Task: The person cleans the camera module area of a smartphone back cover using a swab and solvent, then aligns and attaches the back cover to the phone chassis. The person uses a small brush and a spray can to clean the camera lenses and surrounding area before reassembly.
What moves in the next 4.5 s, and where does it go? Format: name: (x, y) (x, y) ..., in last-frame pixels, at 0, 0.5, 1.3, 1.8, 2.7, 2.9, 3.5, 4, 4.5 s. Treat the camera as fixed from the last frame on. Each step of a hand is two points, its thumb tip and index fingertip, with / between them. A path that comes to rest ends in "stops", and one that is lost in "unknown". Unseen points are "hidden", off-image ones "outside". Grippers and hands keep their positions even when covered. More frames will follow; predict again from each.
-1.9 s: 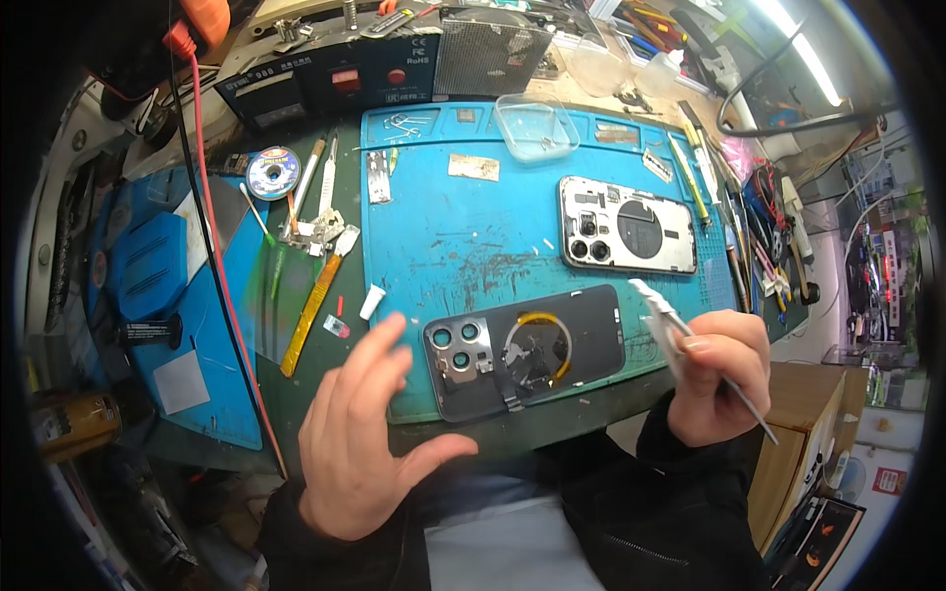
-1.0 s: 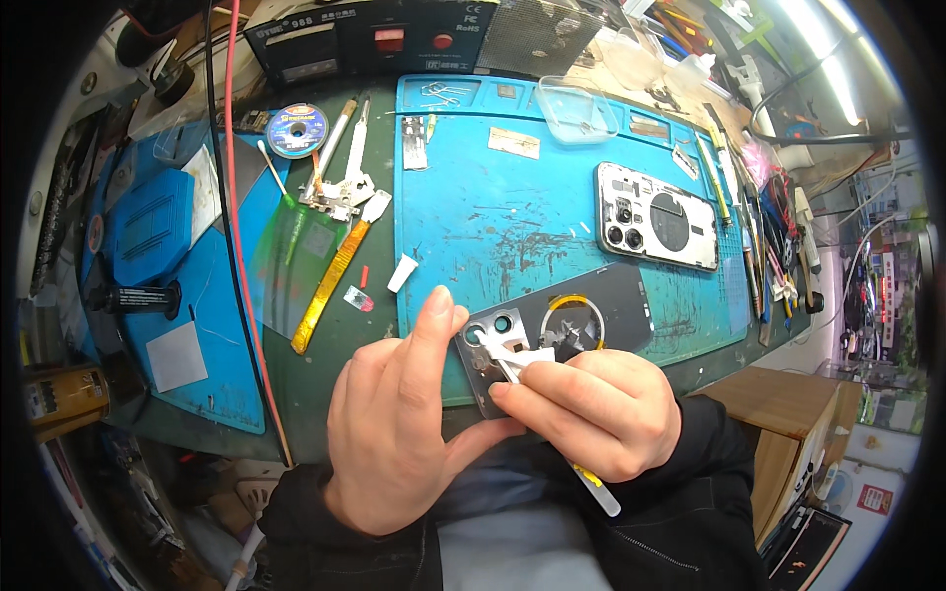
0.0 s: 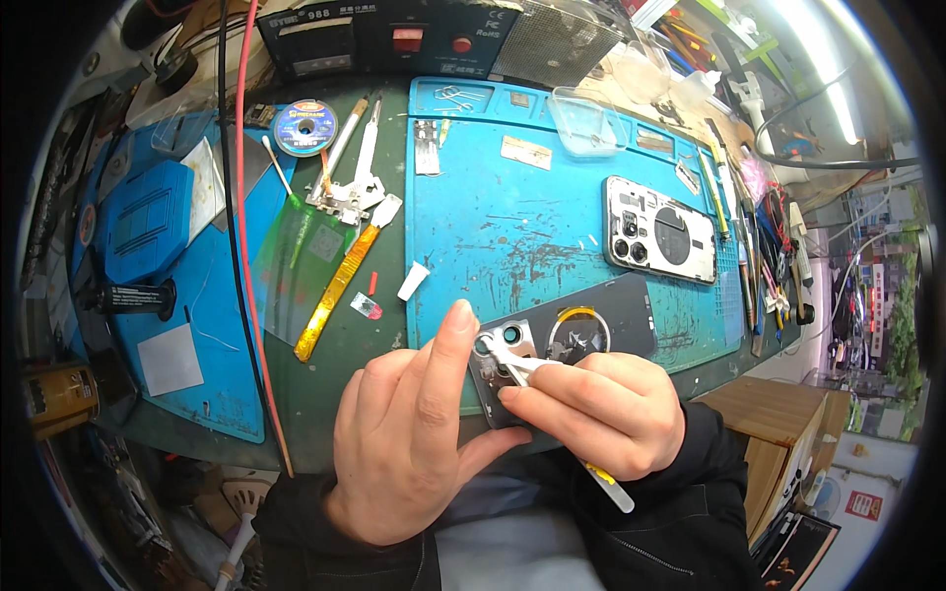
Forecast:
dark gray phone back cover: (566, 337) (566, 337) (527, 353) stops
metal tweezers with yellow tape: (569, 434) (573, 433) (633, 512) (565, 541) (581, 500) (580, 499) (580, 499) (561, 538) (559, 530)
white cleaning wipe: (520, 365) (517, 362) (569, 490) (479, 536) (450, 500) (454, 504) (451, 510) (461, 532) (456, 530)
right hand: (559, 423)/(528, 389) (558, 422)/(525, 390) (594, 503)/(586, 513) (522, 549)/(513, 553) (572, 512)/(563, 492) (573, 511)/(557, 492) (566, 507)/(551, 502) (540, 545)/(536, 551) (544, 541)/(538, 533)

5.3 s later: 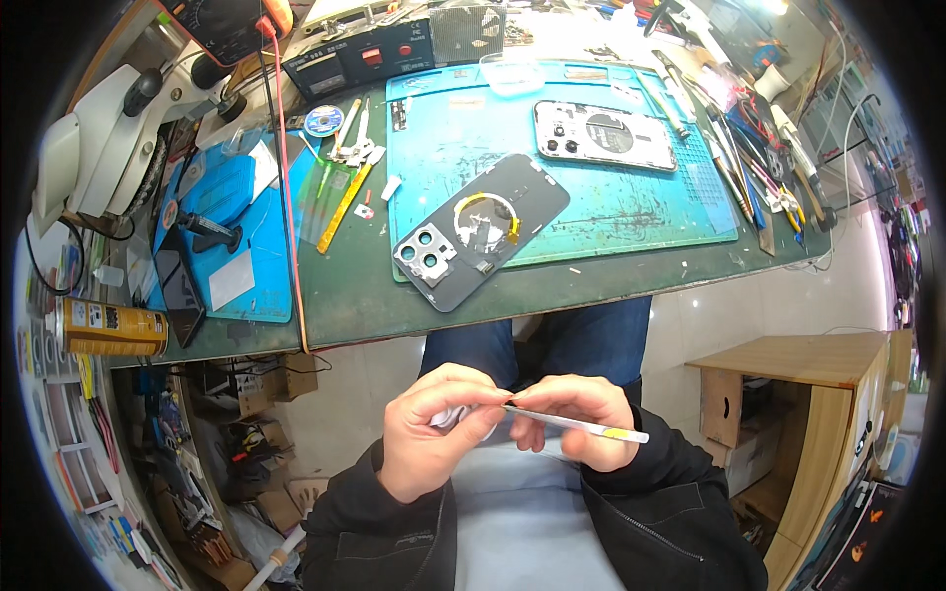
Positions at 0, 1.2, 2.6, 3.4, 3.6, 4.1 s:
metal tweezers with yellow tape: (573, 424) (494, 408) (354, 454) (354, 448) stops
white cleaning wipe: (451, 417) (448, 399) (321, 460) (321, 455) stops
yellow spray can: (111, 328) (111, 328) (319, 439) stops
left hand: (496, 412)/(500, 399) (279, 422)/(266, 392) (348, 431)/(276, 428) stops
right hand: (540, 440)/(520, 418) (467, 409)/(456, 397) (331, 456)/(305, 443) (332, 451)/(307, 438) stops

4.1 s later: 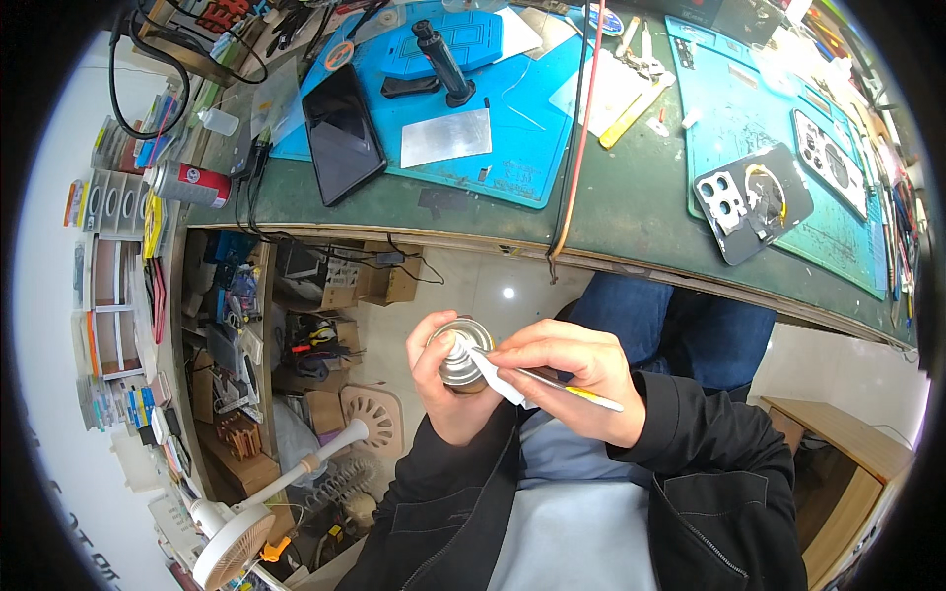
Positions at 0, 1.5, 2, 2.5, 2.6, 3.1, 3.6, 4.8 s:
metal tweezers with yellow tape: (550, 381) (809, 292) (800, 276) (784, 260) (783, 256) (781, 250) stops
white cleaning wipe: (501, 381) (771, 285) (755, 258) (741, 246) (740, 244) (739, 241) stops
yellow spray can: (464, 355) (269, 131) stops
left hand: (511, 357)/(445, 335) (206, 226)/(155, 235) (716, 297)/(672, 144) (731, 287)/(667, 153) (732, 286)/(666, 153) (734, 283)/(670, 155) (735, 288)/(670, 158) (723, 292)/(668, 158)
right hand: (511, 381)/(495, 356) (770, 296)/(777, 260) (755, 276)/(763, 231) (743, 259)/(745, 216) (742, 255)/(743, 213) (743, 253)/(739, 208) (744, 245)/(740, 207) (742, 243)/(741, 206)

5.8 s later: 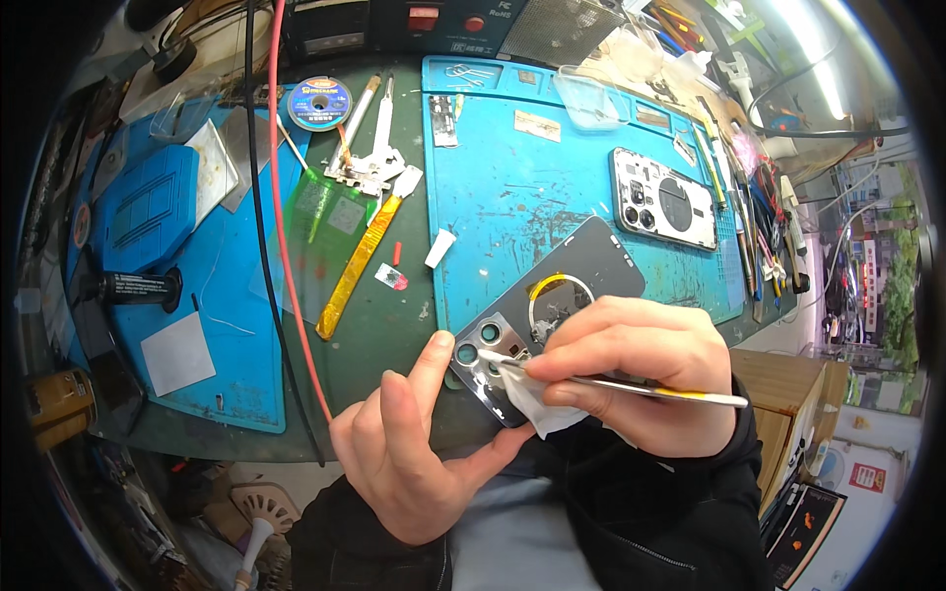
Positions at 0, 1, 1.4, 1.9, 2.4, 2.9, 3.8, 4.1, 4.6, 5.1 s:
dark gray phone back cover: (548, 321) (541, 305) (542, 304) (534, 308) (540, 328) (522, 348) (533, 262) (512, 253) (509, 390) (491, 386)
metal tweezers with yellow tape: (621, 384) (589, 350) (589, 346) (602, 326) (652, 310) (743, 297) (752, 317) (762, 327) (708, 319) (676, 297)
white cleaning wipe: (541, 403) (515, 390) (518, 392) (523, 387) (569, 371) (677, 348) (703, 358) (721, 364) (661, 359) (630, 332)
left hand: (526, 423)/(385, 355) (525, 417)/(394, 348) (524, 419)/(392, 352) (528, 420)/(390, 352) (525, 426)/(380, 350) (506, 474)/(331, 311) (530, 306)/(490, 269) (509, 268)/(483, 249) (503, 387)/(478, 354) (483, 388)/(460, 347)
right hand: (551, 391)/(546, 363) (509, 371)/(503, 356) (512, 371)/(506, 355) (517, 369)/(513, 348) (570, 350)/(565, 327) (700, 313)/(688, 292) (719, 332)/(712, 317) (737, 339)/(730, 325) (669, 336)/(665, 325) (628, 317)/(625, 303)

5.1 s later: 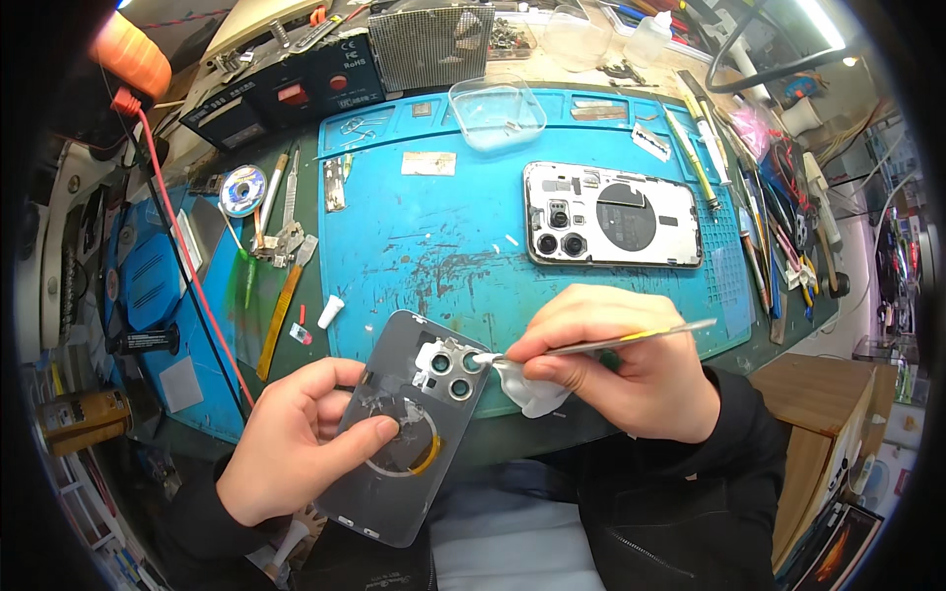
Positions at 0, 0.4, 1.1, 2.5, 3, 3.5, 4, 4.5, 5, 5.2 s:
metal tweezers with yellow tape: (600, 344) (591, 348) (589, 358) (588, 350) (617, 328) (618, 338) (594, 365) (592, 379) (594, 361) (625, 347)
right hand: (532, 370)/(522, 356) (522, 373)/(515, 353) (514, 383)/(509, 361) (514, 375)/(513, 357) (531, 358)/(530, 341) (539, 361)/(536, 343) (517, 384)/(509, 365) (512, 386)/(504, 367) (518, 384)/(512, 366) (544, 373)/(540, 355)

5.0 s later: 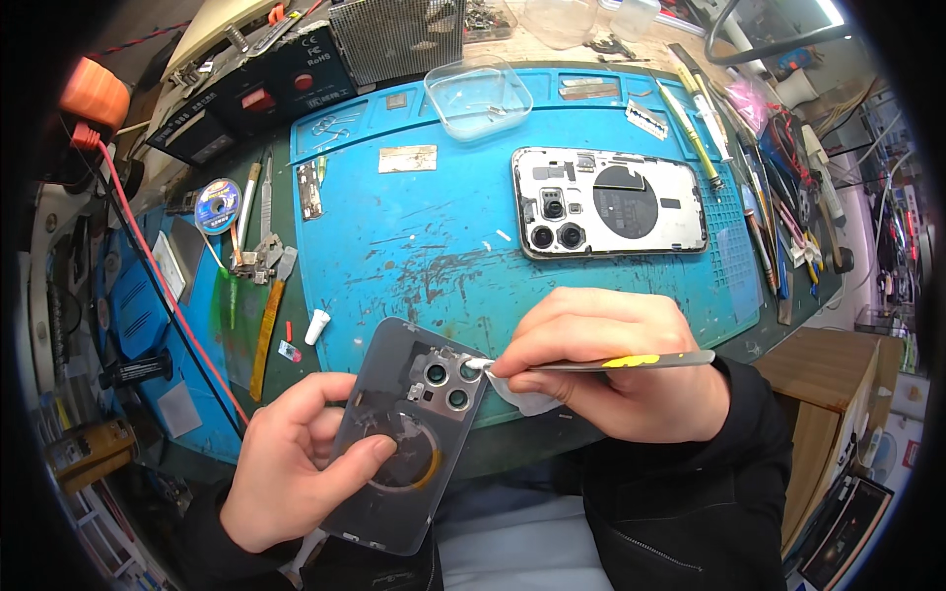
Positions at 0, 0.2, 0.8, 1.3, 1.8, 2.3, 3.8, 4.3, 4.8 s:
dark gray phone back cover: (405, 434) (401, 438) (376, 484) (373, 546) (368, 590) outside (391, 545) (389, 546) (399, 521)
metal tweezers with yellow tape: (599, 363) (632, 350) (479, 342) hidden hidden hidden hidden hidden hidden
white cleaning wipe: (525, 396) (543, 399) (416, 247) hidden hidden hidden hidden hidden hidden
left hand: (384, 447)/(372, 393) (381, 447)/(372, 394) (352, 501)/(330, 442) (376, 560)/(353, 537) outside outside outside outside outside
right hand: (519, 392)/(511, 374) (546, 382)/(540, 363) (478, 319)/(434, 278) (402, 555)/(385, 538) (377, 590)/(368, 589) outside (407, 547)/(394, 538) (404, 549)/(393, 539) (407, 521)/(392, 511)

